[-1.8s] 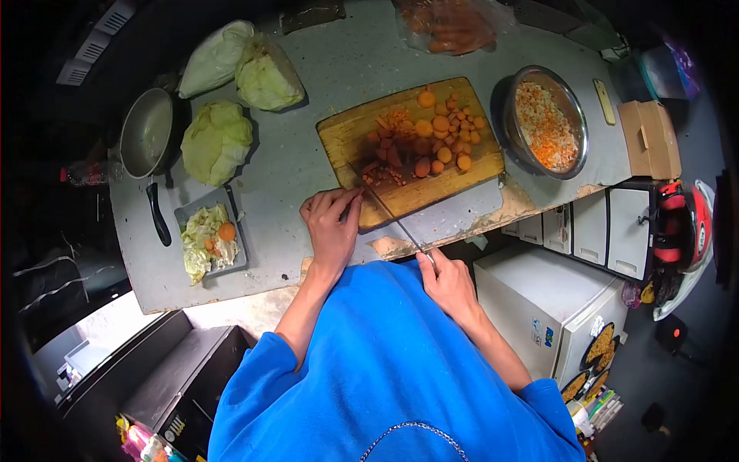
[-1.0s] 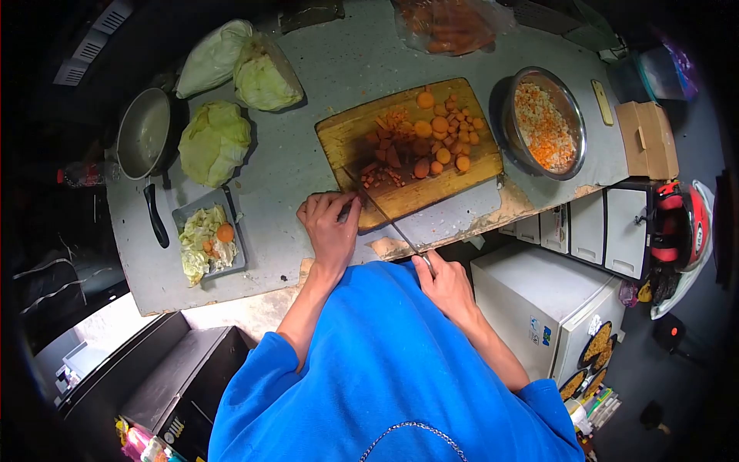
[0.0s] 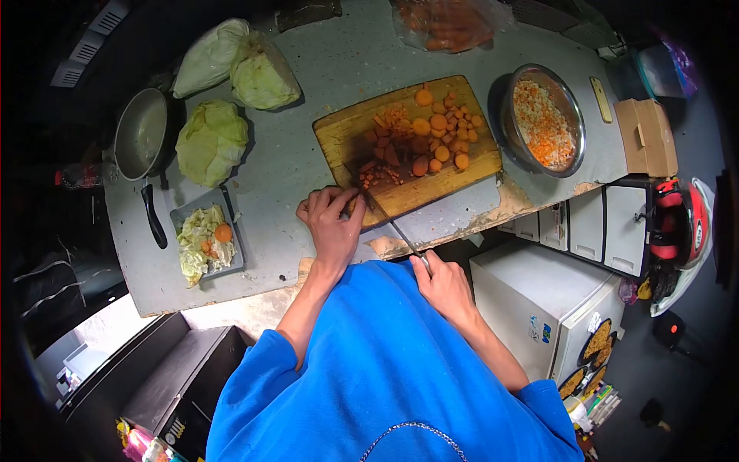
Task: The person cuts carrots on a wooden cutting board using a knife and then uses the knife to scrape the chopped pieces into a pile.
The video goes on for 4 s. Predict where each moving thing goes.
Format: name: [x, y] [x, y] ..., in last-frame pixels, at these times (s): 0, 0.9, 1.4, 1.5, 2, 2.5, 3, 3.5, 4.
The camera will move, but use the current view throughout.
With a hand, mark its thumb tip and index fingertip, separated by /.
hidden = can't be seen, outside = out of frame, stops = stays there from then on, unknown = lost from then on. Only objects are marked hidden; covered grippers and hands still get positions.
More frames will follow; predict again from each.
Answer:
kitchen knife with dark blade: [389, 221] [391, 221] [389, 220] [388, 218] [387, 221] [402, 216] [412, 210] [423, 215] [426, 217]
small carrot slice: hidden hidden hidden hidden hidden hidden hidden [361, 153] [359, 172]
left hand: [362, 201]/[356, 193] [359, 203]/[356, 197] [361, 201]/[358, 195] [364, 198]/[360, 193] [361, 201]/[357, 196] [361, 199]/[357, 192] [371, 168]/[369, 159] [361, 158]/[364, 154] [359, 183]/[363, 175]
right hand: [414, 258]/[426, 267] [411, 256]/[422, 263] [412, 256]/[423, 265] [413, 254]/[422, 264] [410, 257]/[420, 269] [422, 253]/[428, 265] [432, 248]/[435, 278] [447, 248]/[447, 281] [446, 247]/[449, 281]

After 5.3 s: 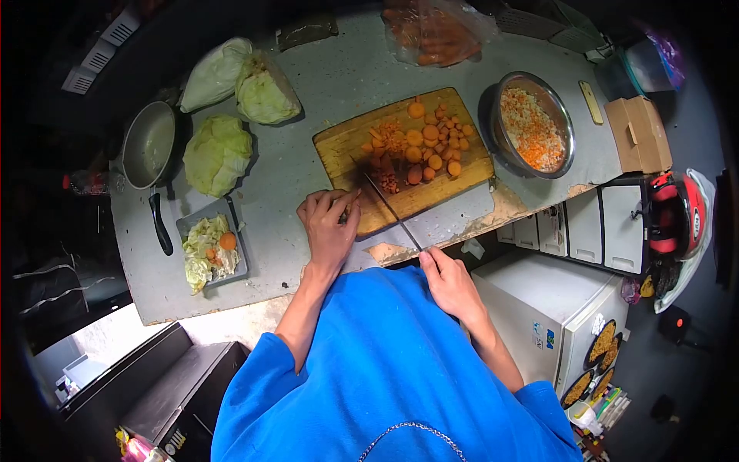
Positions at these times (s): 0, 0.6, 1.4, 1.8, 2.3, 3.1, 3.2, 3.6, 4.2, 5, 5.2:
kitchen knife with dark blade: [400, 222] [396, 226] [394, 224] [394, 224] [395, 225] [395, 227] [393, 227] [384, 222] stops
right hand: [422, 252]/[427, 264] [420, 257]/[422, 264] [416, 255]/[423, 265] [415, 253]/[424, 267] [414, 255]/[422, 266] [412, 258]/[421, 269] stops

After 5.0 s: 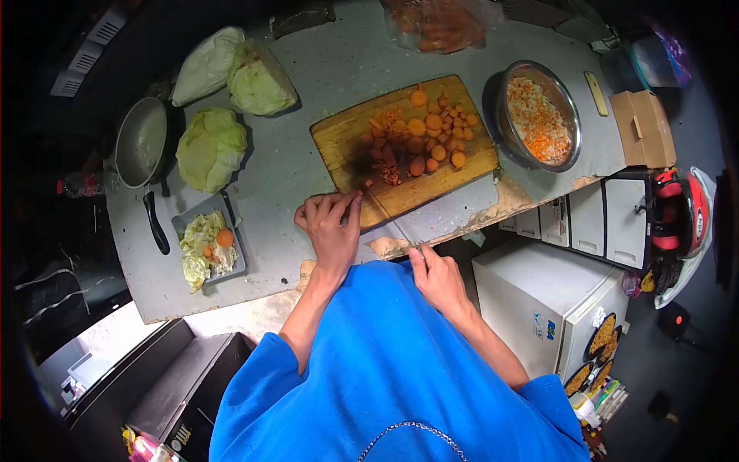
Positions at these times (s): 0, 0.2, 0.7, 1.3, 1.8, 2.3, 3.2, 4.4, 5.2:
kitchen knife with dark blade: [387, 216] [385, 216] [386, 216] [384, 231] [419, 212] [435, 221] [456, 207] [413, 212] [412, 214]
left hand: [358, 203]/[355, 197] [358, 201]/[355, 196] [357, 203]/[354, 198] [353, 203]/[351, 200] [386, 171]/[375, 156] [374, 146]/[374, 138] [356, 137]/[360, 129] [365, 129]/[377, 119] [358, 144]/[367, 128]
right hand: [410, 251]/[419, 261] [410, 253]/[419, 264] [409, 252]/[418, 262] [406, 252]/[412, 261] [433, 246]/[420, 276] [444, 246]/[436, 281] [465, 246]/[465, 242] [440, 257]/[447, 267] [443, 256]/[452, 268]

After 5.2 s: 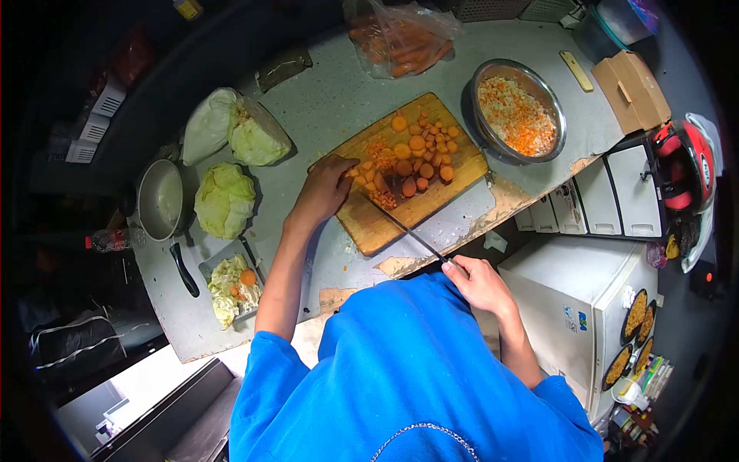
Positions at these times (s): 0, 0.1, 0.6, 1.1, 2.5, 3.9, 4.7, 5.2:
kitchen knife with dark blade: [410, 232] [411, 233] [403, 235] [397, 236] [393, 237] [391, 241] [386, 229] [385, 228]
small carrot slice: [351, 172] [344, 169] [370, 214] [367, 215] [365, 217] [362, 217] stops
left hand: [350, 178]/[356, 162] [343, 176]/[347, 161] [367, 221]/[366, 214] [368, 221]/[364, 215] [366, 224]/[363, 219] [363, 225]/[356, 220] [362, 216]/[344, 213] [359, 218]/[341, 211]
right hand: [444, 266]/[457, 276] [447, 266]/[460, 276] [435, 265]/[442, 281] [429, 267]/[439, 281] [423, 267]/[431, 278] [418, 266]/[426, 277] [414, 252]/[428, 264] [414, 252]/[426, 266]

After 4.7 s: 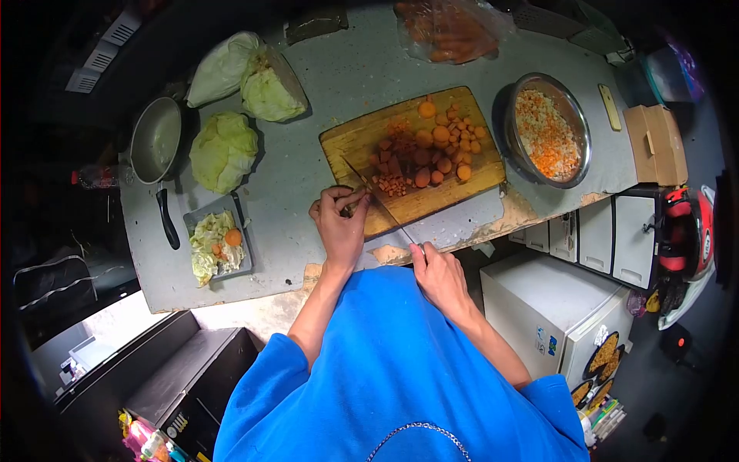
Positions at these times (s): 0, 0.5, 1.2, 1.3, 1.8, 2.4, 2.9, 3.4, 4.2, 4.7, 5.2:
kitchen knife with dark blade: [389, 216] [389, 215] [387, 215] [387, 216] [405, 215] [432, 225] [422, 243] [411, 233] [401, 217] stops
small carrot slice: hidden hidden hidden hidden hidden hidden hidden [354, 188] [371, 187] stops
left hand: [368, 197]/[349, 190] [365, 199]/[347, 187] [364, 199]/[338, 184] [365, 199]/[339, 183] [364, 194]/[346, 179] [363, 180]/[360, 168] [377, 166]/[380, 153] [353, 194]/[347, 182] [372, 198]/[366, 189] stops
right hand: [414, 246]/[424, 260] [415, 247]/[422, 263] [414, 249]/[421, 264] [413, 249]/[421, 264] [428, 240]/[430, 271] [456, 250]/[452, 284] [458, 270]/[465, 290] [446, 260]/[453, 279] [428, 253]/[433, 269] stops

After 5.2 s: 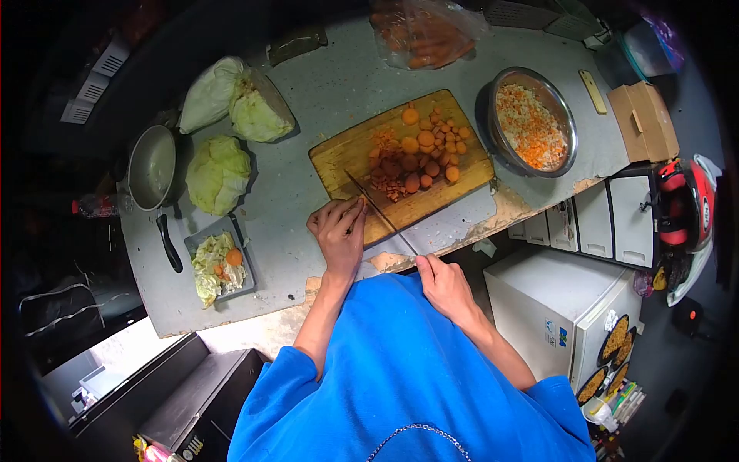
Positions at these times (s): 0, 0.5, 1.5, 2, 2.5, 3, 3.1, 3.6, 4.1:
kitchen knife with dark blade: [391, 225] [386, 221] [388, 218] [385, 221] [387, 221] [385, 222] [386, 222] [386, 221] [414, 220]
left hand: [364, 210]/[360, 202] [363, 210]/[360, 202] [365, 212]/[352, 196] [366, 210]/[335, 184] [365, 210]/[332, 185] [367, 210]/[335, 183] [367, 210]/[336, 183] [368, 210]/[335, 182] [374, 204]/[349, 177]
right hand: [419, 257]/[426, 271] [415, 254]/[425, 268] [414, 251]/[423, 265] [411, 253]/[423, 267] [413, 255]/[421, 270] [412, 254]/[419, 270] [411, 254]/[419, 270] [411, 253]/[420, 269] [440, 252]/[443, 270]

